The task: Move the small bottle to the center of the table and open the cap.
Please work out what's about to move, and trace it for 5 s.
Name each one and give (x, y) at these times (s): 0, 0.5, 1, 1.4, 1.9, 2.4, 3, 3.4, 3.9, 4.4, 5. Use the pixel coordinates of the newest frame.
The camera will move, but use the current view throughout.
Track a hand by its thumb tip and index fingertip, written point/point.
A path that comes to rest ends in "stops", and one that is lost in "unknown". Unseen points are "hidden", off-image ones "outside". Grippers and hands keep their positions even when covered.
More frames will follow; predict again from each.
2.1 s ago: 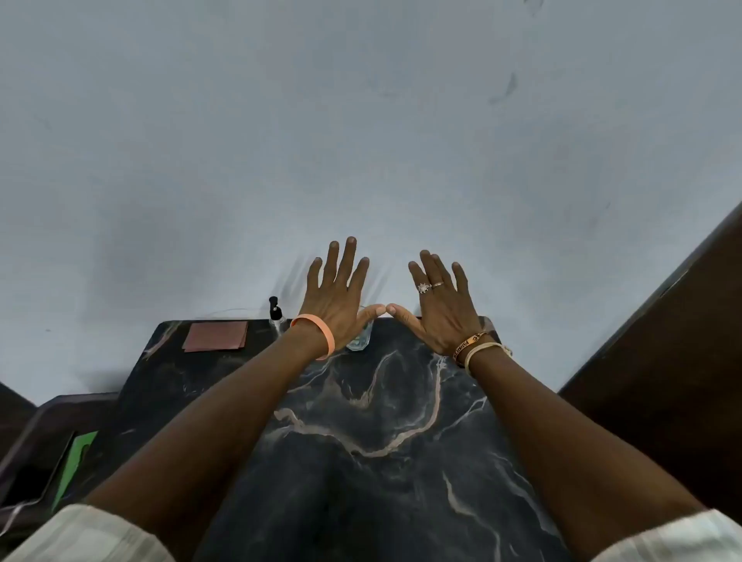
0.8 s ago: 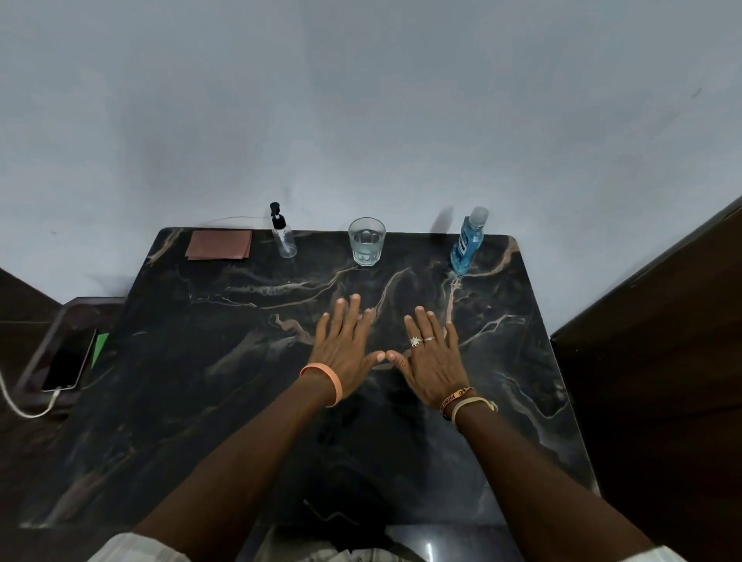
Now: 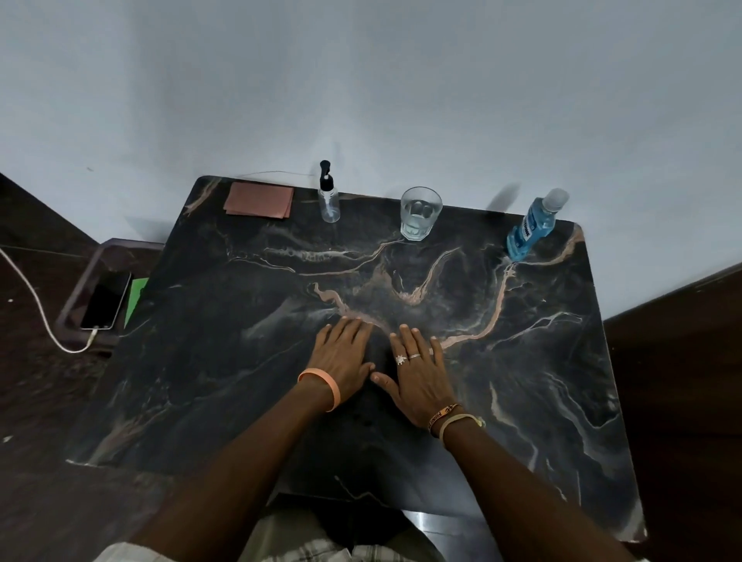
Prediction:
small clear bottle: (329, 206) (329, 206) (329, 206) (329, 206) (335, 204) (418, 245) (439, 329) (439, 332) (439, 336) stops
black pump cap with tube: (326, 176) (326, 176) (326, 176) (326, 176) (338, 182) (425, 228) (447, 312) stops
left hand: (373, 359)/(368, 318) (319, 313)/(314, 275) (289, 247)/(284, 214) (305, 211)/(301, 182) (330, 210)/(331, 188) (414, 255)/(419, 226) (429, 333)/(433, 314) (423, 341)/(436, 300) (450, 331)/(449, 320) (450, 337)/(450, 310) (455, 337)/(448, 315)
right hand: (374, 368)/(394, 333) (326, 321)/(353, 294) (313, 255)/(337, 232) (331, 214)/(354, 196) (332, 210)/(337, 202) (413, 250)/(423, 241) (444, 339)/(442, 320) (431, 340)/(444, 309) (433, 333)/(444, 325) (437, 333)/(445, 340) (441, 330)/(446, 330)

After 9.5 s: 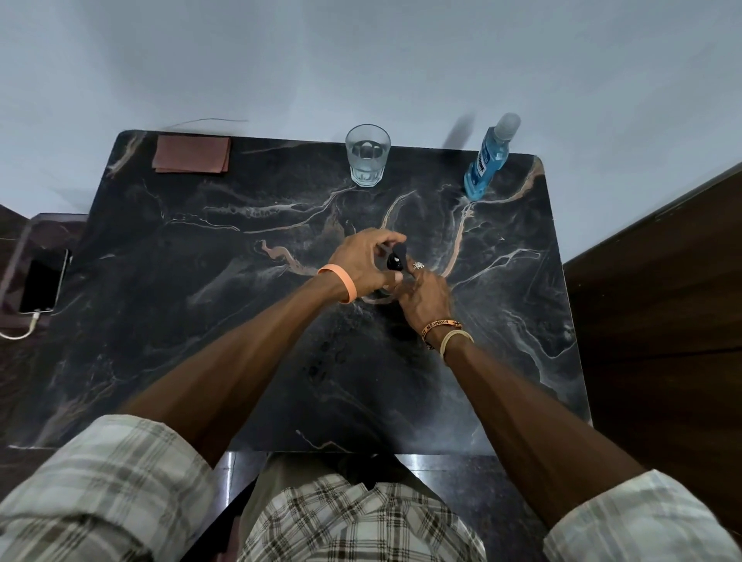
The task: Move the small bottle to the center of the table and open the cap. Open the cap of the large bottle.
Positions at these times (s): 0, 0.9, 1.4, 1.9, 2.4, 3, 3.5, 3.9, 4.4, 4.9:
small clear bottle: (391, 285) (391, 267) stops
black pump cap with tube: (397, 258) (390, 236) (278, 203) (242, 285) (245, 287) (278, 300) stops
large blue mouthwash bottle: (486, 166) (486, 166) (486, 166) (486, 166) (486, 166) (486, 166) (486, 166) (486, 166) (507, 168) (523, 258)
translucent white bottle cap: (508, 126) (508, 126) (508, 126) (508, 126) (508, 126) (508, 126) (508, 126) (508, 126) (535, 128) (551, 231)
left hand: (402, 281)/(405, 248) (402, 258)/(389, 233) (304, 224)/(289, 201) (266, 292)/(259, 281) (261, 299)/(260, 281) (327, 197)/(321, 171) (436, 179)/(432, 151) (456, 174)/(466, 140) (486, 171)/(503, 147) (513, 256)/(524, 232)
right hand: (394, 278)/(401, 275) (385, 259)/(402, 234) (309, 220)/(300, 190) (278, 285)/(265, 275) (276, 296)/(266, 273) (376, 187)/(384, 161) (492, 173)/(510, 169) (480, 154)/(517, 144) (510, 153)/(522, 150) (522, 253)/(541, 240)

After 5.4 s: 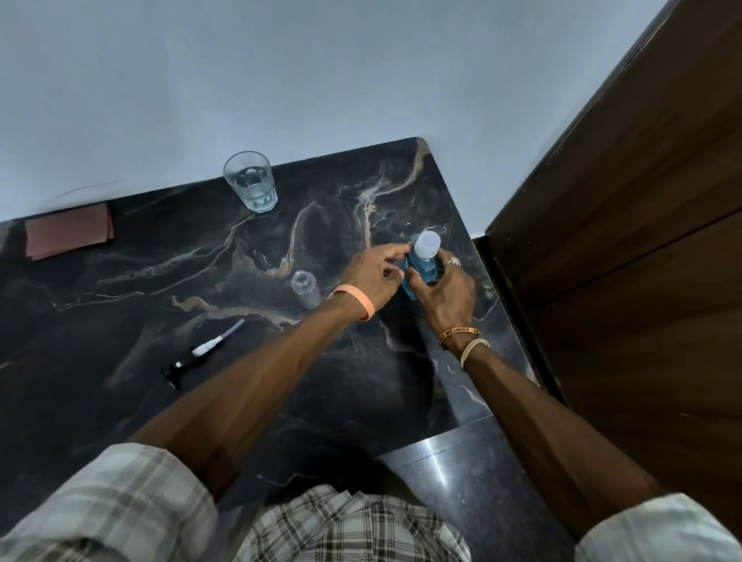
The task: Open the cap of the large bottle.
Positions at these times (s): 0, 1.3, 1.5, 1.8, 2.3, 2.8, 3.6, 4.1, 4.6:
left hand: (397, 274)/(408, 246) (425, 253)/(439, 231) (429, 256)/(439, 229) (427, 258)/(438, 228) (427, 258)/(432, 227) (424, 255)/(430, 228) (419, 261)/(433, 226) (426, 268)/(429, 228) (418, 254)/(428, 230)

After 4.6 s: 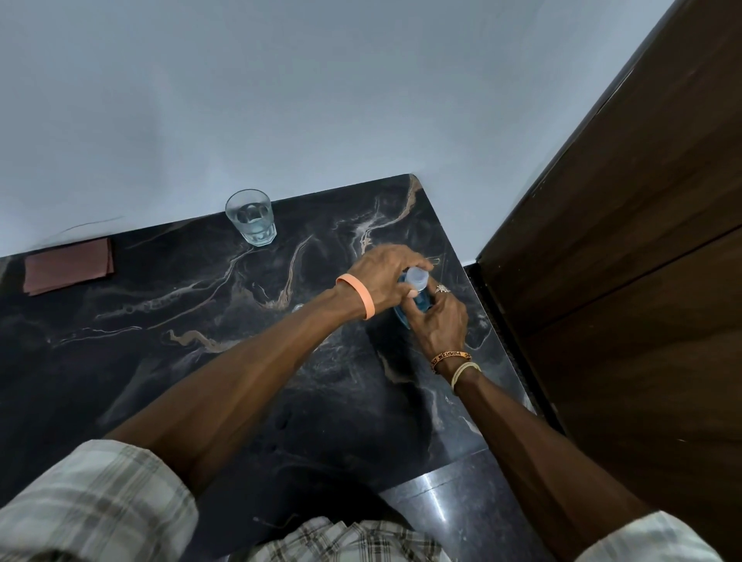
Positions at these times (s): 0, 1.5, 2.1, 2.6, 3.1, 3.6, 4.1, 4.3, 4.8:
translucent white bottle cap: (416, 278) (411, 280) (406, 282) (420, 273) (412, 242) (415, 179) (407, 206) (407, 225) (407, 250)
left hand: (415, 288)/(424, 265) (411, 292)/(420, 266) (405, 299)/(416, 258) (426, 289)/(423, 265) (420, 261)/(415, 233) (425, 196)/(413, 167) (417, 213)/(407, 196) (408, 233)/(405, 219) (409, 259)/(405, 247)
right hand: (406, 290)/(416, 288) (400, 290)/(413, 282) (393, 294)/(410, 282) (403, 287)/(420, 280) (399, 296)/(431, 258) (432, 170)/(431, 159) (421, 199)/(414, 193) (417, 219)/(411, 214) (412, 249)/(410, 243)

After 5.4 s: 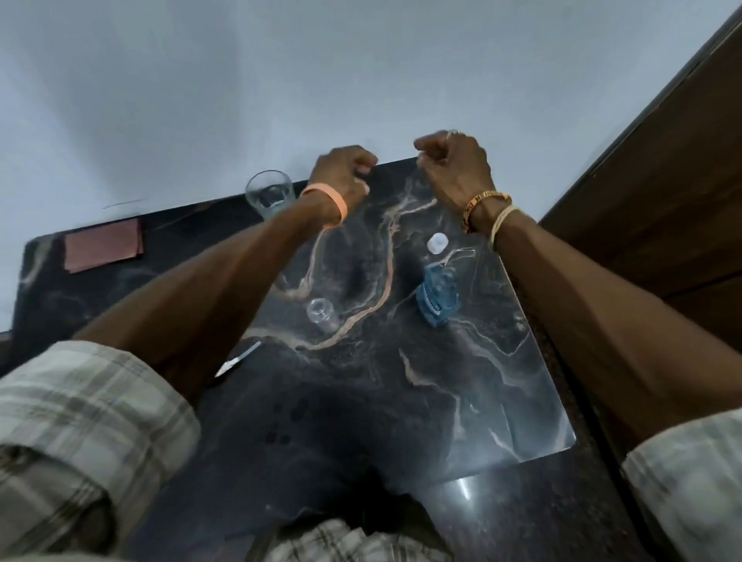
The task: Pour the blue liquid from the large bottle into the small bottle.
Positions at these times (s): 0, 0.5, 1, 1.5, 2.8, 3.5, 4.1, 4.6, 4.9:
small clear bottle: (323, 315) (323, 315) (320, 311) (290, 219) (363, 247) (352, 284) (196, 121) (84, 7) outside
large blue mouthwash bottle: (437, 295) (437, 295) (437, 295) (437, 295) (437, 295) (438, 293) (301, 125) outside outside
left hand: (359, 187)/(370, 163) (272, 292)/(287, 268) (326, 332)/(320, 307) (305, 241)/(295, 208) (376, 267)/(356, 236) (366, 304)/(354, 280) (224, 140)/(177, 111) (116, 22)/outside (110, 1)/outside
right hand: (427, 156)/(416, 146) (335, 293)/(324, 264) (317, 307)/(321, 290) (295, 205)/(293, 204) (502, 275)/(486, 257) (420, 303)/(441, 286) (281, 138)/(307, 127) outside outside

